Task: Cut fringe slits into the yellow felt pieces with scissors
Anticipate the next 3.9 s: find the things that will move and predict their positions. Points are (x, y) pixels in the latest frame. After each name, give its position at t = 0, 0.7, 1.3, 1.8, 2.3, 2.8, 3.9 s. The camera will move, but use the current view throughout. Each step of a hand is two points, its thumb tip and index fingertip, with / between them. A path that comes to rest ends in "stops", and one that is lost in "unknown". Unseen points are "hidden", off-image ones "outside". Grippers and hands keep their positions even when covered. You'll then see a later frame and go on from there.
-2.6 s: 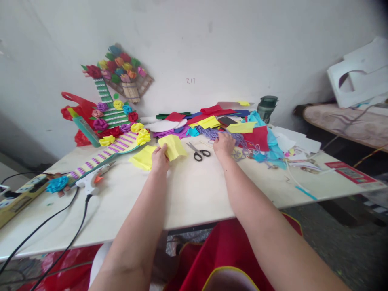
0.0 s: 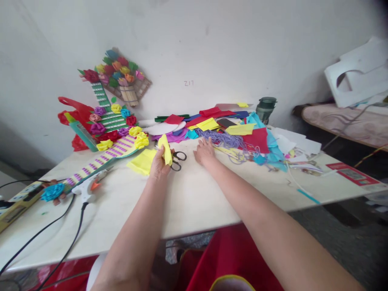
black-handled scissors: (175, 158) (181, 160) (191, 152) (198, 147) (204, 143) (204, 144) (206, 146)
yellow felt piece: (165, 149) (172, 149) (179, 156) (189, 154) (195, 158) (192, 157) (197, 165)
left hand: (162, 147)/(166, 146) (170, 145)/(171, 145) (179, 148)/(178, 150) (187, 150)/(189, 149) (185, 155)/(185, 159) (207, 162)/(202, 152) (195, 151)/(193, 148)
right hand: (194, 151)/(196, 147) (180, 153)/(176, 159) (207, 144)/(206, 143) (201, 148)/(202, 146) (202, 147)/(204, 142) (204, 146)/(202, 140) (236, 136)/(236, 135)

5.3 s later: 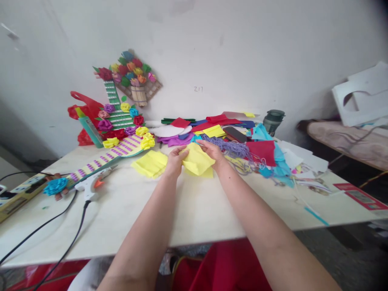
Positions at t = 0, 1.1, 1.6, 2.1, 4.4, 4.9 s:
yellow felt piece: (198, 159) (196, 156) (194, 154) (197, 157) (193, 153) (192, 153)
left hand: (190, 150)/(187, 146) (188, 156)/(186, 152) (188, 154)/(188, 154) (189, 147)/(194, 151) unknown
right hand: (204, 140)/(197, 143) (203, 148)/(209, 155) (198, 152)/(200, 150) (193, 157)/(199, 151) (202, 149)/(204, 151) (206, 145)/(203, 150)

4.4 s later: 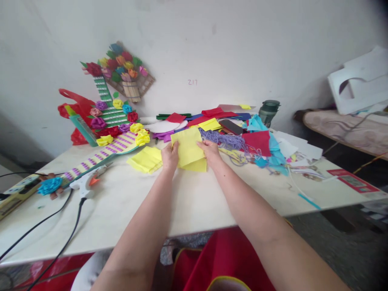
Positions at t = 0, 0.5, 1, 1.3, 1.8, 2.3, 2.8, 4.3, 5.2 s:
right hand: (197, 142)/(199, 145) (200, 138)/(198, 143) (205, 135)/(201, 148) (207, 134)/(199, 148) (200, 139)/(204, 148) (200, 140)/(200, 145) (198, 141)/(200, 147) (204, 137)/(202, 146) (201, 138)/(201, 145)

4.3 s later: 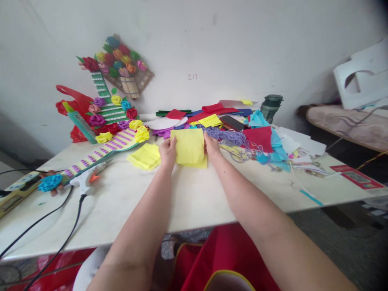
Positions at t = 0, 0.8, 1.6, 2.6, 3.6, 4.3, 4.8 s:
yellow felt piece: (196, 165) (196, 165) (196, 165) (205, 138) (190, 150) stops
yellow felt piece: (188, 146) (192, 145) (169, 139) (175, 142) (186, 151) (187, 153) (191, 150)
left hand: (175, 138)/(174, 146) (178, 138)/(177, 146) (153, 138)/(153, 148) (161, 136)/(163, 142) (183, 141)/(187, 140) stops
right hand: (204, 133)/(202, 142) (201, 134)/(201, 142) (201, 148)/(207, 149) (213, 128)/(211, 130) unknown

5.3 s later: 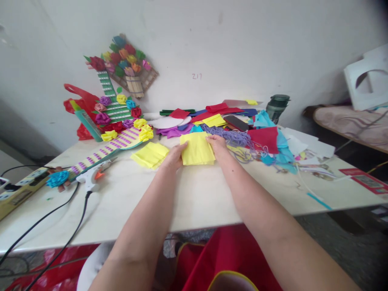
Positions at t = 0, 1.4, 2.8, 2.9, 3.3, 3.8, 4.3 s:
yellow felt piece: (198, 149) (198, 149) (196, 151) (195, 151) (195, 151) (195, 151) (199, 161)
yellow felt piece: (196, 150) (197, 150) (196, 151) (195, 151) (195, 151) (195, 152) (199, 161)
left hand: (188, 143)/(191, 141) (191, 144)/(189, 148) (188, 144)/(180, 148) (188, 144)/(180, 148) (188, 143)/(183, 146) (188, 144)/(183, 147) (197, 147)/(190, 149)
right hand: (205, 138)/(208, 139) (202, 139)/(207, 138) (202, 140)/(205, 138) (202, 140)/(205, 139) (204, 140)/(204, 138) (204, 140)/(205, 137) (195, 141)/(198, 139)

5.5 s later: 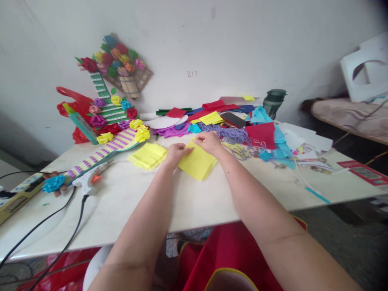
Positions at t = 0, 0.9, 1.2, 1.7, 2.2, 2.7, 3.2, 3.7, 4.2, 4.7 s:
yellow felt piece: (198, 162) (198, 161) (197, 160) (196, 158) (195, 153) (194, 151) (194, 150) (193, 156) (194, 163) (192, 162)
yellow felt piece: (198, 162) (199, 162) (197, 161) (197, 159) (196, 154) (195, 152) (195, 152) (194, 158) (194, 164) (193, 163)
left hand: (194, 149)/(187, 152) (194, 149)/(188, 152) (189, 152)/(186, 152) (186, 154)/(184, 154) (185, 148)/(178, 148) (183, 144)/(176, 146) (181, 140)/(176, 144) (180, 139)/(180, 140) (192, 149)/(185, 153) (190, 148)/(187, 151)
right hand: (194, 140)/(196, 144) (194, 141)/(198, 146) (195, 140)/(199, 145) (196, 137)/(198, 143) (199, 133)/(197, 137) (202, 132)/(201, 137) (201, 132)/(199, 133) (195, 135)/(194, 139) (191, 140)/(191, 143) (190, 143)/(192, 146)

